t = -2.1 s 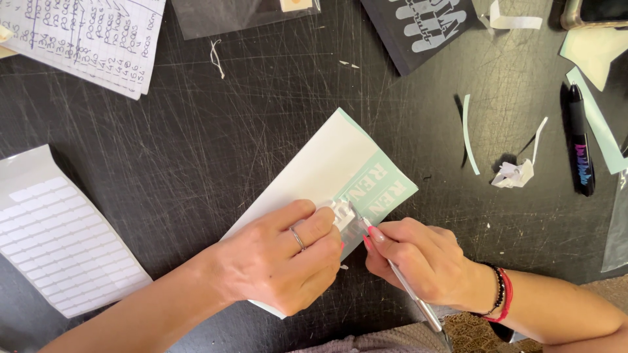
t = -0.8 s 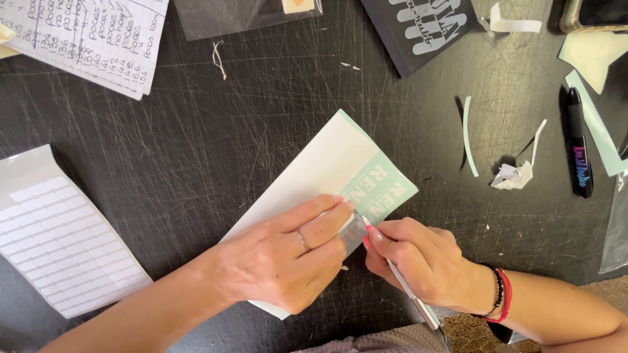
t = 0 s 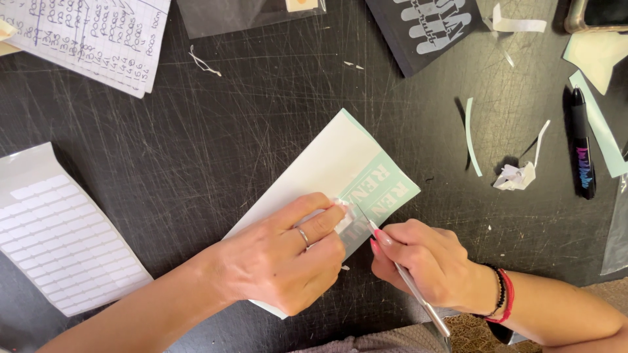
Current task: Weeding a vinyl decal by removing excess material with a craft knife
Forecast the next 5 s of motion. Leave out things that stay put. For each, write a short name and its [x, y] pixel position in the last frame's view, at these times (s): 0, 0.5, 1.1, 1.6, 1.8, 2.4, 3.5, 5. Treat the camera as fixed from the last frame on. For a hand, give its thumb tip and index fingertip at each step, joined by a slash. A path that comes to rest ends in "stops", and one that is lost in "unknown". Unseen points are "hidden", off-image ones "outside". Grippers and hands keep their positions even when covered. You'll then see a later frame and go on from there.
left hand: [344, 251]/[315, 265] [343, 251]/[315, 265] [342, 256]/[310, 270] [344, 257]/[312, 269] [342, 255]/[311, 270] [342, 255]/[313, 268] [335, 257]/[304, 273] [340, 267]/[326, 260]

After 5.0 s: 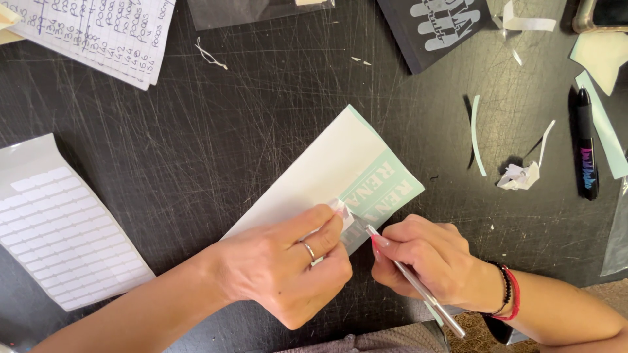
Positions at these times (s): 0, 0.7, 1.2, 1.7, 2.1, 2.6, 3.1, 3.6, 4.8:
silver craft knife: [406, 273] [406, 272] [402, 267] [395, 266] [393, 266] [394, 268] [395, 271] [413, 261] [385, 260]
white and mint vinyl decal sheet: [321, 202] [320, 202] [321, 202] [320, 203] [320, 203] [320, 203] [317, 210] stops
crumpled white excess vinyl: [342, 215] [339, 216] [338, 216] [336, 217] [331, 222] [331, 223] [343, 234] [338, 235] [332, 230]
left hand: [344, 263]/[329, 256] [333, 258]/[308, 266] [338, 257]/[309, 268] [342, 278]/[325, 269] [330, 283]/[323, 280] [351, 279]/[348, 268] [333, 262]/[328, 276] [333, 279]/[316, 279] [334, 275]/[323, 277]
right hand: [376, 244]/[387, 244] [376, 239]/[391, 244] [371, 240]/[381, 237] [368, 239]/[378, 236] [367, 240]/[377, 235] [367, 243]/[377, 237] [369, 241]/[374, 238] [381, 254]/[378, 239] [377, 231]/[375, 240]

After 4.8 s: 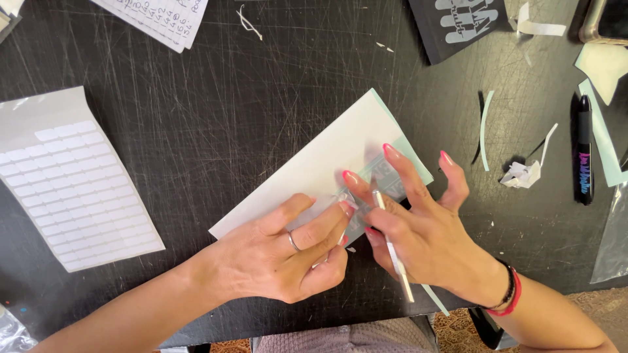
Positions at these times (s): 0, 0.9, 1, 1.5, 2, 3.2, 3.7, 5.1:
silver craft knife: [391, 243] [428, 246] [426, 244] [424, 243] [420, 242] [414, 238] [426, 243] [369, 254]
crumpled white excess vinyl: [345, 204] [347, 197] [347, 196] [342, 199] [341, 200] [338, 202] [338, 202] [328, 212]
left hand: [344, 247]/[334, 248] [347, 239]/[330, 243] [347, 241]/[329, 244] [340, 237]/[322, 247] [344, 246]/[327, 244] [344, 238]/[330, 246] [345, 235]/[333, 242] [343, 273]/[319, 260]
right hand: [383, 215]/[382, 223] [393, 221]/[407, 226] [393, 220]/[406, 226] [391, 219]/[404, 225] [383, 242]/[401, 225] [373, 218]/[394, 220] [383, 225]/[405, 230] [341, 271]/[358, 223]

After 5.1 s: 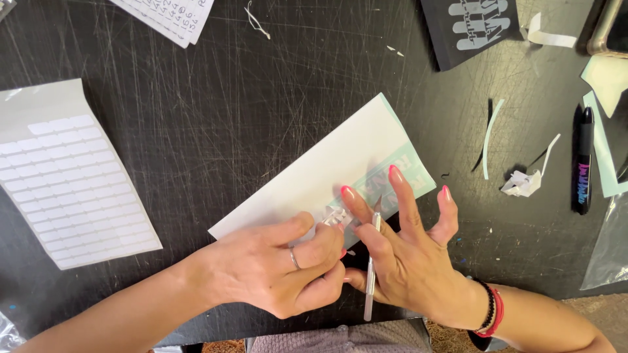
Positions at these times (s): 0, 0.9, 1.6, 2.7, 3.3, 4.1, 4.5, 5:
silver craft knife: [373, 259] [378, 260] [404, 269] [423, 253] [429, 254] [416, 245] [415, 245] [427, 250]
left hand: [349, 279]/[324, 265] [338, 251]/[321, 256] [330, 228]/[312, 239] [336, 230]/[321, 235] [329, 225]/[323, 229] [345, 272]/[331, 273] [343, 278]/[329, 280] [344, 274]/[328, 274]
right hand: [344, 275]/[361, 227] [350, 254]/[370, 236] [386, 256]/[388, 255] [384, 231]/[397, 234] [386, 232]/[398, 235] [377, 226]/[385, 224] [378, 224]/[385, 223] [386, 232]/[390, 229]

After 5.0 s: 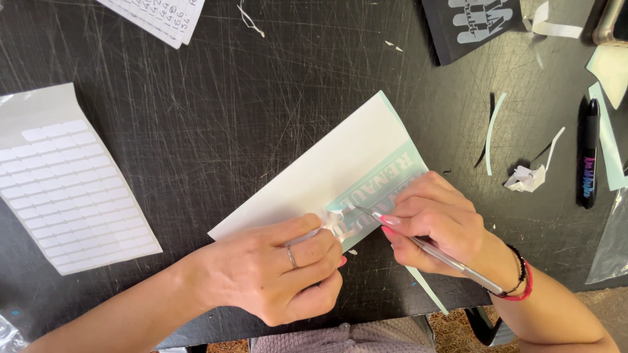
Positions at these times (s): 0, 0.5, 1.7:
left hand: [343, 275]/[327, 275] [337, 259]/[308, 275] [334, 257]/[307, 267]

